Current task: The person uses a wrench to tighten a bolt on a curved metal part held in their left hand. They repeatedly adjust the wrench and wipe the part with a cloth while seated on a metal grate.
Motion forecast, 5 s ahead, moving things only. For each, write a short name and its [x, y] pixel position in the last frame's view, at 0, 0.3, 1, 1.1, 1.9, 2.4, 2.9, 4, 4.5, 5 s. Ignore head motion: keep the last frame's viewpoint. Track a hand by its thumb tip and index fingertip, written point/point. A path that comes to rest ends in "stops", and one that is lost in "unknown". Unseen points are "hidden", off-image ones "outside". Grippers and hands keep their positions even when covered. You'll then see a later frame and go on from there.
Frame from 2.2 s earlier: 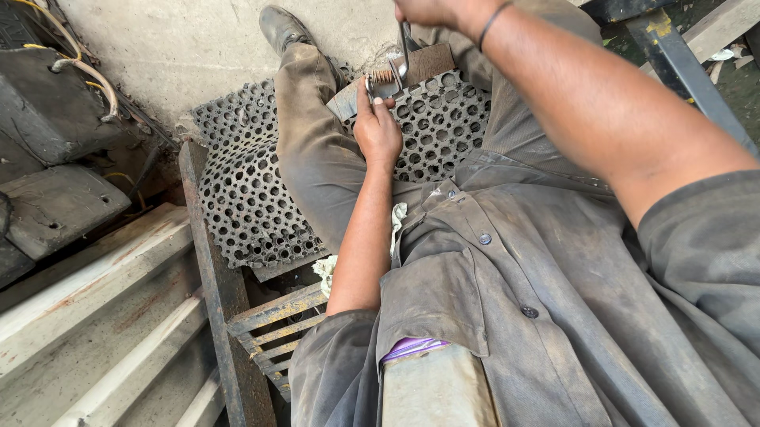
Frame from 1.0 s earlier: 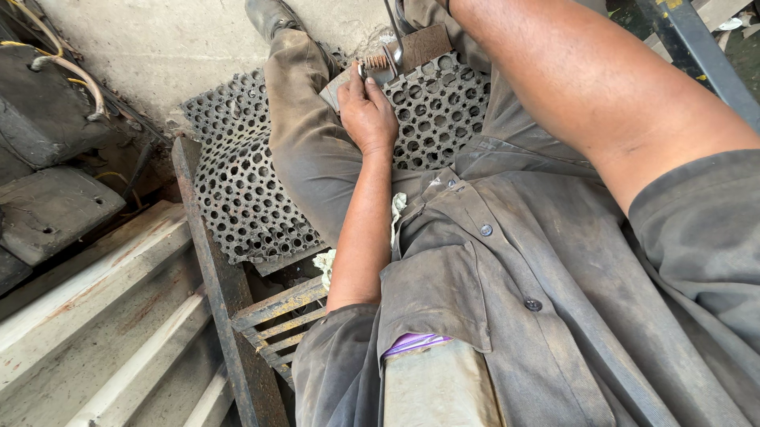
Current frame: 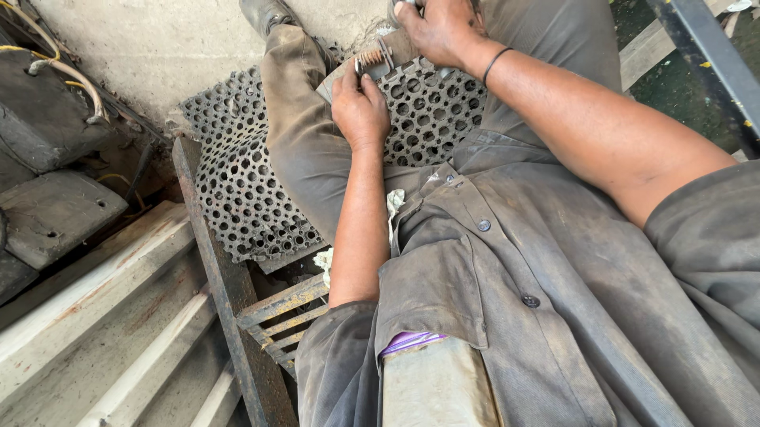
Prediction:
large offset ring wrench: [406, 6] [411, 26] [402, 43] [401, 42] [464, 43] [453, 39] [451, 57] [434, 72] [450, 92] [468, 77]
small thin wrench: [357, 68] [361, 74] [358, 66] [358, 66] [390, 104] [391, 107] [372, 52] stops
rusty curved metal band with spring bolt: [380, 57] [379, 58] [378, 59] [377, 58] [387, 45] [388, 41] [386, 40] [386, 37] [384, 40] [388, 44]
left hand: [365, 78]/[354, 61] [365, 79]/[357, 70] [364, 70]/[351, 57] [364, 71]/[351, 58] [375, 59]/[363, 49] [377, 57]/[370, 51] [376, 54]/[368, 46] [379, 52]/[362, 40] [381, 55]/[365, 41] [383, 57]/[370, 43]
right hand: [393, 5]/[410, 15] [395, 29]/[404, 23] [383, 41]/[388, 36] [383, 42]/[387, 37] [462, 30]/[473, 54] [486, 25]/[473, 42] [476, 89]/[453, 68] [458, 118]/[452, 77] [421, 53]/[403, 20] [432, 53]/[416, 41]

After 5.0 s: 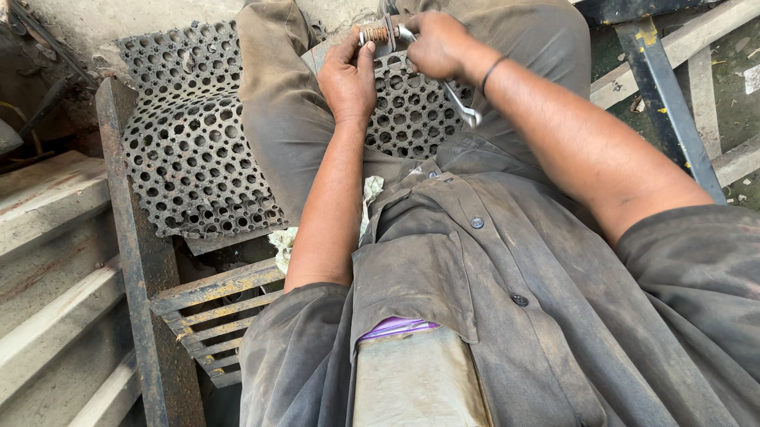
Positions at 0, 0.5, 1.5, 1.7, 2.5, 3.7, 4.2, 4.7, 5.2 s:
large offset ring wrench: [446, 88] [440, 86] [423, 73] [420, 72] [417, 77] [390, 105] [394, 93] [409, 87] [437, 64]
rusty curved metal band with spring bolt: [375, 34] [374, 37] [372, 38] [367, 36] [364, 31] [363, 24] [370, 14] stops
left hand: [368, 46]/[358, 30] [370, 48]/[357, 31] [358, 41]/[371, 74] [354, 41]/[371, 73] [353, 57]/[368, 85] [358, 66]/[358, 96] [348, 52]/[361, 91] [354, 45]/[366, 89] [352, 43]/[364, 89]
right hand: [417, 55]/[403, 40] [409, 48]/[399, 38] [415, 92]/[416, 103] [416, 89]/[421, 107] [415, 98]/[420, 114] [375, 143]/[383, 147] [386, 112]/[386, 116] [398, 102]/[395, 106] [426, 79]/[419, 83]

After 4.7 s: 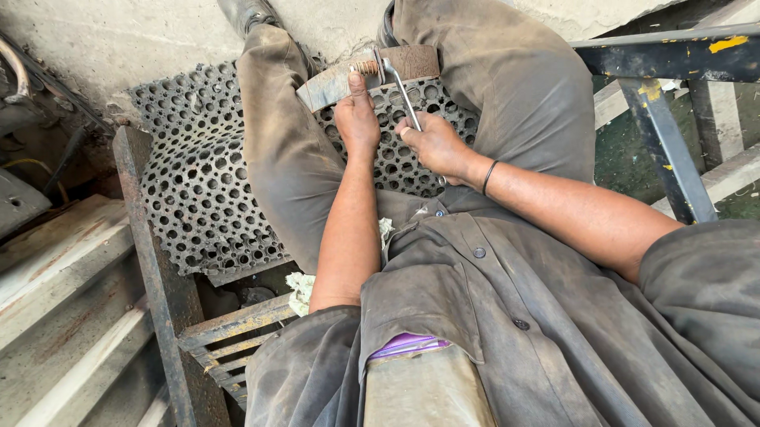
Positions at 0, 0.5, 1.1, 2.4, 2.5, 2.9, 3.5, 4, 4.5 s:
large offset ring wrench: [412, 114] [439, 91] [422, 86] [418, 102] [417, 101] [410, 84] [395, 78] [398, 87] [398, 86]
small thin wrench: hidden hidden hidden hidden [354, 69] [349, 104] [349, 104] [349, 104] [338, 66]
rusty curved metal band with spring bolt: [368, 69] [366, 71] [364, 70] [365, 74] [364, 73] [379, 158] stops
pale green rag: [300, 291] [300, 291] [300, 291] [300, 291] [300, 291] [300, 291] [284, 166] [344, 185] [345, 90]
left hand: [355, 76]/[369, 115] [353, 74]/[368, 115] [355, 75]/[375, 103] [339, 69]/[376, 90] [340, 68]/[371, 92] [342, 175]/[333, 167] [265, 172]/[266, 162] [343, 211]/[326, 195] [332, 87]/[322, 89]
right hand: [402, 130]/[399, 133] [428, 108]/[422, 110] [420, 106]/[416, 108] [409, 124]/[408, 129] [406, 118]/[409, 126] [396, 98]/[403, 109] [386, 93]/[394, 104] [388, 103]/[397, 115] [388, 100]/[395, 110]

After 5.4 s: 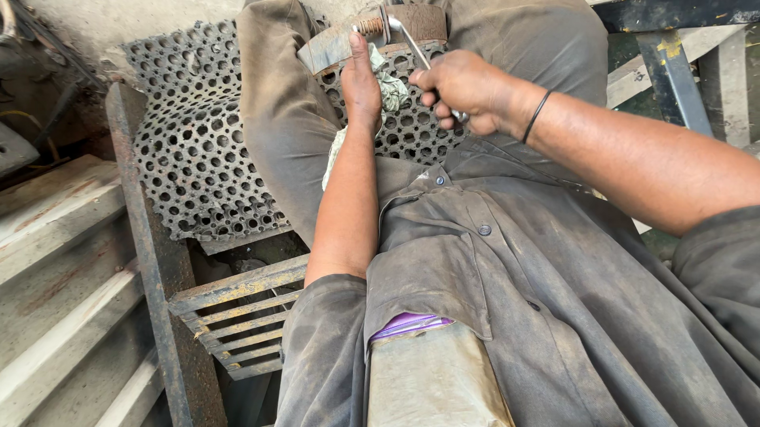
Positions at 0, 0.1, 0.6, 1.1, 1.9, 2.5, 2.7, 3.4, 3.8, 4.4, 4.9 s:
large offset ring wrench: [423, 61] [425, 60] [428, 72] [424, 70] [402, 88] [391, 89] [392, 83] [397, 96] [396, 89] [412, 104] [447, 90]
rusty curved metal band with spring bolt: [372, 27] [367, 26] [360, 20] [362, 2] [354, 6] outside outside outside outside outside outside
left hand: [352, 35]/[372, 51] [350, 37]/[360, 38] [347, 44]/[365, 40] [353, 49]/[365, 45] [348, 49]/[383, 78] [347, 46]/[367, 84] [344, 41]/[373, 70] [351, 55]/[373, 88] [350, 46]/[372, 75] [339, 36]/[367, 37] [345, 37]/[369, 37]
right hand: [416, 77]/[408, 87] [418, 75]/[411, 85] [428, 98]/[423, 111] [415, 94]/[424, 118] [392, 108]/[395, 118] [381, 131]/[386, 124] [385, 128]/[389, 120] [389, 131]/[394, 127] [388, 123]/[395, 118] [397, 53]/[391, 10] [409, 50]/[400, 29]

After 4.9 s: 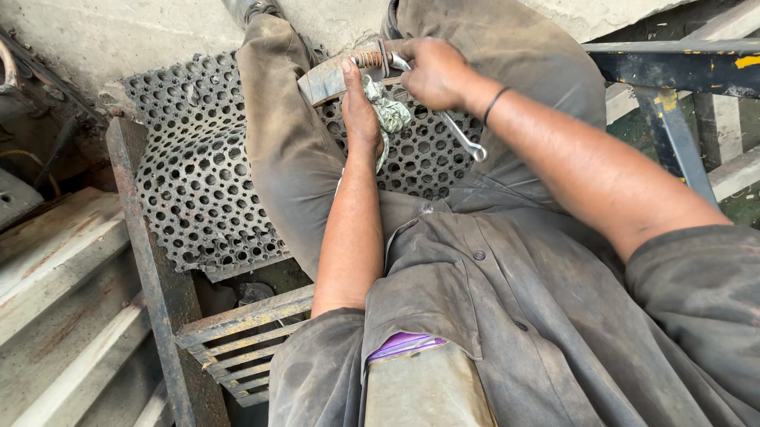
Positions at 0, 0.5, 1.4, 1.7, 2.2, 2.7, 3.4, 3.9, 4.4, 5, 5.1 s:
large offset ring wrench: [445, 115] [445, 94] [436, 91] [436, 105] [401, 125] [406, 117] [400, 118] [392, 117] [418, 135] [417, 138] [428, 139]
rusty curved metal band with spring bolt: [368, 62] [370, 64] [376, 68] [377, 79] [367, 79] [366, 69] stops
pale green rag: [389, 111] [393, 115] [398, 116] [399, 122] [379, 116] [384, 124] [381, 122] [375, 116] [374, 118] [375, 118] [380, 118]
left hand: [344, 67]/[367, 62] [349, 71]/[370, 69] [362, 72]/[389, 85] [362, 79]/[386, 102] [350, 85]/[366, 106] [341, 83]/[364, 79] [344, 77]/[364, 109] [343, 80]/[364, 96] [329, 74]/[349, 67] [333, 70]/[362, 68] [336, 69]/[364, 69]
right hand: [407, 77]/[398, 56] [400, 67]/[396, 71] [442, 115]/[450, 126] [436, 128]/[454, 143] [400, 159]/[405, 153] [398, 153]/[403, 154] [393, 155]/[397, 151] [388, 150]/[393, 139] [387, 78]/[381, 52] [395, 83]/[386, 64] [400, 81]/[390, 61]

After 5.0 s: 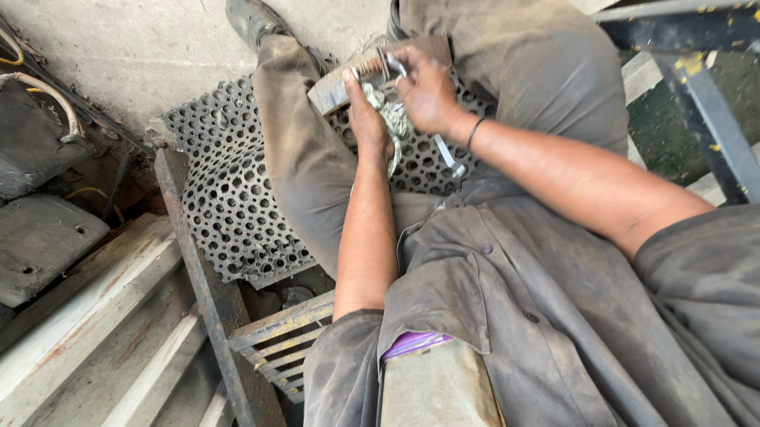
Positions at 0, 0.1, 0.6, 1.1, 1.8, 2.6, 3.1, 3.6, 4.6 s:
large offset ring wrench: [435, 133] [446, 133] [466, 109] [465, 63] [453, 75] [456, 111] [439, 125] [428, 133] [440, 87]
rusty curved metal band with spring bolt: [373, 66] [376, 67] [377, 69] [379, 70] [390, 70] [393, 93] [383, 92] [383, 94] [378, 77]
pale green rag: [392, 119] [397, 118] [403, 116] [407, 119] [417, 114] [415, 129] [399, 132] [394, 131] [391, 113]
left hand: [345, 78]/[374, 72] [348, 78]/[376, 72] [352, 79]/[385, 69] [355, 80]/[387, 72] [365, 75]/[396, 70] [372, 91]/[397, 90] [357, 94]/[380, 95] [354, 94]/[383, 99] [346, 79]/[369, 74]
right hand: [406, 82]/[396, 65] [411, 79]/[400, 61] [419, 76]/[404, 60] [419, 65]/[412, 75] [469, 102]/[483, 114] [467, 134]/[484, 143] [445, 149]/[457, 150] [426, 169]/[445, 166] [437, 112]/[442, 115]

